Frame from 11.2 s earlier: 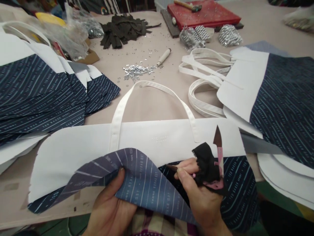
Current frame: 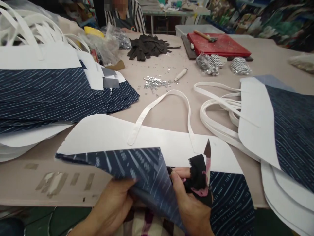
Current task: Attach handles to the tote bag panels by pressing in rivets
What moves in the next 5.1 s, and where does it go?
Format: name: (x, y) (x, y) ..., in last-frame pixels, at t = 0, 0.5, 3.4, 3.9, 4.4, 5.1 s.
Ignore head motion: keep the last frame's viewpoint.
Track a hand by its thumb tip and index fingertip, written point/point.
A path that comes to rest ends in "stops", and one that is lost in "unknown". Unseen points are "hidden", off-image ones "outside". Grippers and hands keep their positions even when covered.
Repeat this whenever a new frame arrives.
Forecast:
pink-handled cutting tools bunched with black fabric: (200, 173) (202, 174) hidden hidden hidden (218, 174)
navy and white tote panel with handle: hidden (147, 171) (48, 85) stops
navy and white tote panel with handle: (285, 128) (285, 128) (285, 128) (280, 132) (156, 164) (162, 167)

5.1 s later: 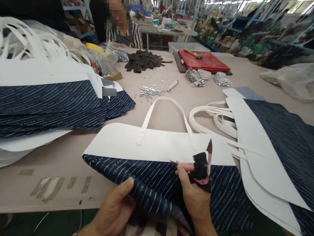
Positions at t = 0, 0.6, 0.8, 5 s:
pink-handled cutting tools bunched with black fabric: (202, 169) (201, 166) (200, 167) (191, 154)
navy and white tote panel with handle: (161, 169) (165, 164) (165, 165) (37, 95)
navy and white tote panel with handle: (277, 141) (277, 141) (277, 141) (150, 163)
right hand: (180, 165)/(178, 171) (180, 165)/(176, 170) (179, 168)/(173, 169) (173, 157)/(172, 164)

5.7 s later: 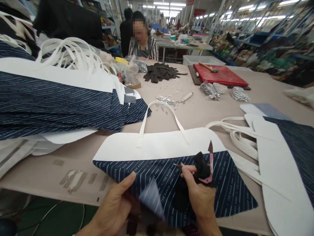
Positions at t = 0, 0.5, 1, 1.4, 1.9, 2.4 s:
pink-handled cutting tools bunched with black fabric: (203, 168) (215, 183) (197, 181) (195, 191) (189, 198) (180, 199)
navy and white tote panel with handle: (169, 170) (155, 181) (156, 182) (148, 192) (143, 195) (137, 190)
left hand: (136, 170)/(137, 162) (132, 174)/(129, 162) (141, 174)/(140, 169) (135, 188)/(137, 181) (134, 190)/(134, 181) (136, 191)/(133, 179)
right hand: (185, 167)/(183, 172) (190, 179)/(189, 192) (178, 181)/(176, 190) (176, 188)/(174, 201) (168, 196)/(165, 210) (163, 196)/(160, 205)

